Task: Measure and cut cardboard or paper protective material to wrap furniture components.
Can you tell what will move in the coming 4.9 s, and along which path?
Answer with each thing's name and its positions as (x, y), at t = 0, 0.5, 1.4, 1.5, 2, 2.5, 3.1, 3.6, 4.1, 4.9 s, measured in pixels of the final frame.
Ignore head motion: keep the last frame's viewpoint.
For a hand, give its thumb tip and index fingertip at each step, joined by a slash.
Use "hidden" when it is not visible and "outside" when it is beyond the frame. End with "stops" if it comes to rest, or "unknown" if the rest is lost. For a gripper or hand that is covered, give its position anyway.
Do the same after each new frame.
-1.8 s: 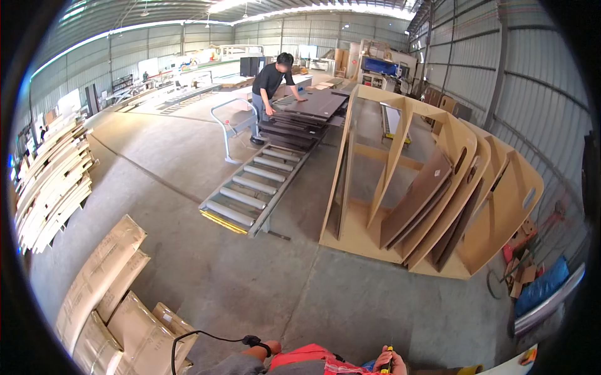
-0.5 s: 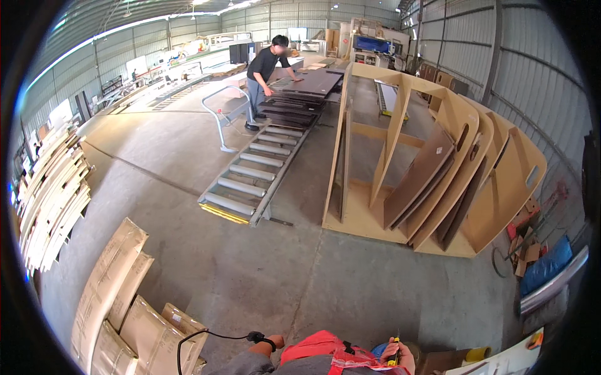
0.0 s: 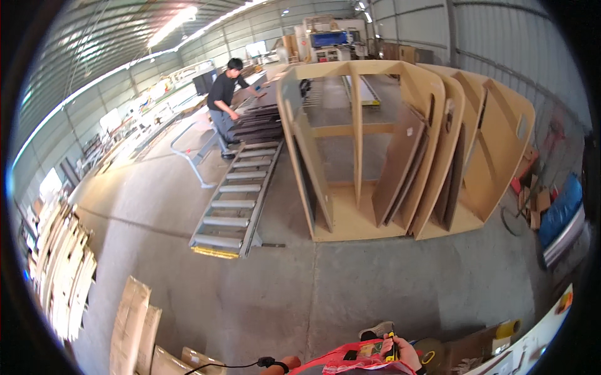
yellow and black utility knife: (392, 348) (450, 283) (502, 242) (504, 242) (521, 242) (557, 239) (576, 255) hidden hidden hidden
left hand: (298, 364)/(297, 365) (354, 294)/(354, 296) (424, 246)/(422, 249) (437, 239)/(435, 241) (470, 245)/(468, 247) (496, 233)/(494, 234) (544, 236)/(543, 237) (562, 284)/(559, 287) unknown
right hand: (396, 338)/(388, 336) (452, 274)/(449, 271) (507, 241)/(504, 236) (508, 240)/(506, 235) (524, 242)/(523, 238) (559, 236)/(558, 238) unknown

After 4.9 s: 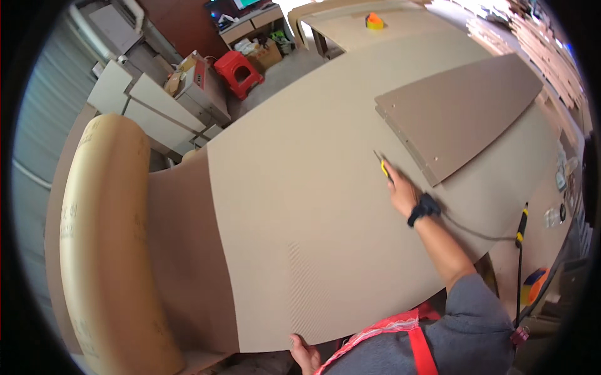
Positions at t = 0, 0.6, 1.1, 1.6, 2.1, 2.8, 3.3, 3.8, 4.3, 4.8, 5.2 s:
yellow and black utility knife: (384, 168) (378, 147) (377, 143) (421, 215) (412, 252) (394, 305) (352, 314) (348, 264) (402, 203) (361, 122) (343, 87)
large corrugated cardboard sheet: (343, 197) (333, 191) (340, 187) (359, 210) (368, 214) (384, 175) (386, 175) (406, 116) (353, 115) (342, 89) (336, 99)
left hand: (292, 335)/(294, 327) (284, 346)/(289, 343) (283, 340)/(285, 332) (290, 327)/(294, 317) (289, 326)/(296, 316) (295, 328)/(295, 321) (313, 342)/(302, 322) (235, 261)/(225, 255) (232, 230)/(225, 232) (233, 139)/(233, 132) (321, 87)/(312, 88)
right hand: (391, 183)/(388, 161) (383, 159)/(379, 141) (383, 150)/(379, 144) (427, 223)/(421, 215) (457, 321)/(459, 316) (389, 287)/(382, 284) (347, 300)/(339, 295) (358, 290)/(342, 287) (407, 221)/(399, 199) (366, 131)/(362, 113) (347, 95)/(344, 79)

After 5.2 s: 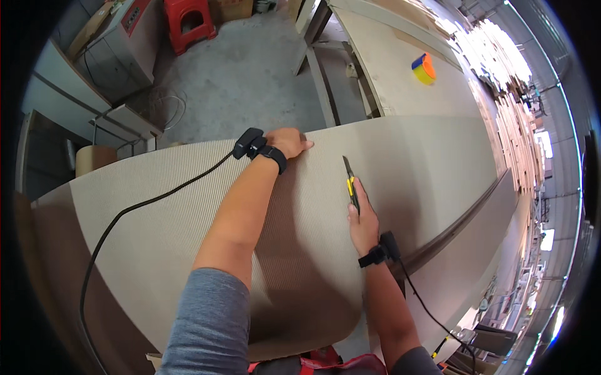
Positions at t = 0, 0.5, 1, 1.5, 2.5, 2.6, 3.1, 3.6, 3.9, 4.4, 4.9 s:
yellow and black utility knife: (352, 188) (339, 149) (364, 285) (337, 348) outside outside outside (395, 368) (409, 344) (450, 259) (445, 190)
large corrugated cardboard sheet: (333, 206) (326, 201) (369, 211) (411, 202) stops
left hand: (308, 143)/(290, 130) (318, 140)/(303, 134) (310, 143)/(298, 135) (259, 151)/(259, 135) outside outside outside/(395, 374) (336, 307)/(339, 302) (275, 260)/(277, 255) (316, 199)/(313, 189) (374, 134)/(387, 128)
right hand: (353, 205)/(362, 178) (344, 158)/(341, 137) (368, 310)/(369, 288) (333, 354)/(337, 337) outside outside outside outside/(394, 367) (405, 351)/(412, 339) (448, 269)/(443, 258) (443, 197)/(440, 192)

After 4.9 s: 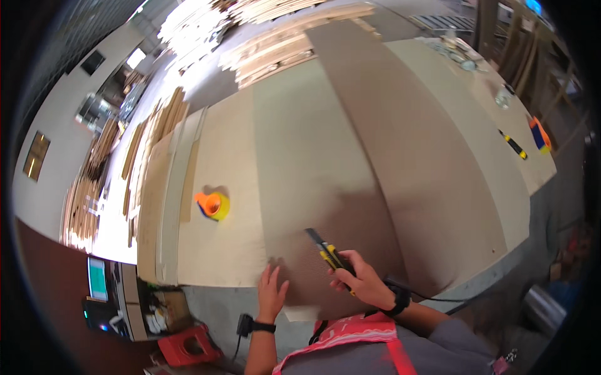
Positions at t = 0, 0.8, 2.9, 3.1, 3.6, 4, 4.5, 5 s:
yellow and black utility knife: (332, 258) (303, 165) (332, 286) (334, 304) (337, 323) (342, 337) (340, 338) (346, 345)
large corrugated cardboard sheet: (366, 178) (366, 178) (389, 174) (387, 171) (390, 169) (386, 169) (384, 161) (389, 169)
left hand: (286, 283)/(278, 270) (289, 264)/(282, 254) (306, 300)/(311, 292) (306, 299)/(311, 291) (307, 297)/(311, 290) (307, 296)/(309, 289) (254, 260)/(262, 253) (138, 187)/(144, 174)
right hand: (338, 272)/(335, 259) (304, 174)/(304, 157) (336, 293)/(331, 277) (339, 311)/(334, 295) (342, 333)/(338, 318) (343, 340)/(339, 327) (337, 349)/(342, 332) (342, 356)/(349, 339)

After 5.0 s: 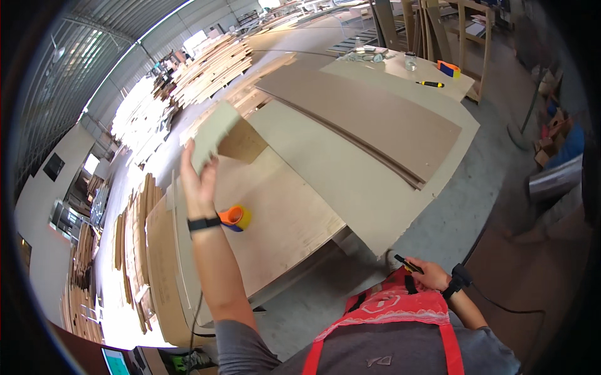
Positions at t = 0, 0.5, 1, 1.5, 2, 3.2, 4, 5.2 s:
yellow and black utility knife: (408, 264) (427, 253) (502, 200) (540, 161) (537, 145) hidden (405, 53) (312, 67)
left hand: (198, 149)/(199, 145) (371, 300)/(369, 306) (488, 179)/(487, 177) (516, 108)/(516, 106) (510, 84)/(510, 84) (446, 31)/(446, 30) (395, 25)/(393, 24) (308, 43)/(307, 44)
right hand: (414, 276)/(407, 259) (431, 264)/(424, 249) (504, 207)/(501, 200) (541, 159)/(538, 160) (538, 143)/(536, 142) (487, 89)/(490, 93) (407, 53)/(408, 54) (314, 67)/(314, 67)

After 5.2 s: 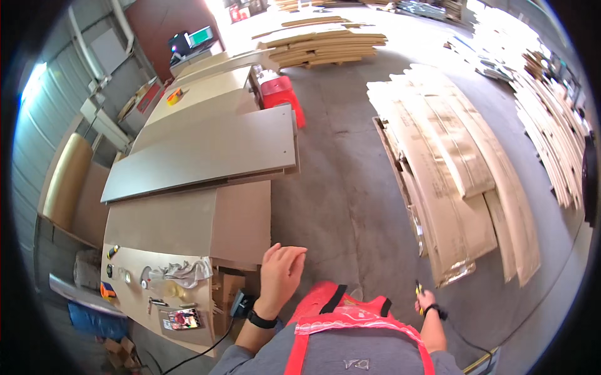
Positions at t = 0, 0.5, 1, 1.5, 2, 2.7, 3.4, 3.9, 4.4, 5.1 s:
yellow and black utility knife: (420, 292) (378, 182) (357, 137) (309, 100) (271, 101) (262, 101) (292, 85) (236, 99) (192, 120) (188, 121)
large corrugated cardboard sheet: (193, 187) (193, 187) (193, 187) (193, 187) (193, 187) (200, 171) (221, 163) (224, 170) (225, 177) (228, 173)
left hand: (301, 257)/(302, 253) (300, 163)/(292, 155) (300, 147)/(282, 128) (303, 153)/(284, 133) (297, 129)/(279, 135) (321, 147)/(322, 151) (310, 123)/(309, 128) (315, 122)/(318, 123) (323, 128)/(328, 130) (322, 125)/(331, 128)
right hand: (417, 296)/(418, 298) (379, 183)/(379, 185) (357, 136)/(358, 139) (310, 101)/(311, 103) (271, 102)/(271, 104) (265, 101)/(265, 104) (293, 84)/(294, 87) (239, 98)/(229, 98) (196, 119)/(190, 119) (191, 119)/(190, 121)

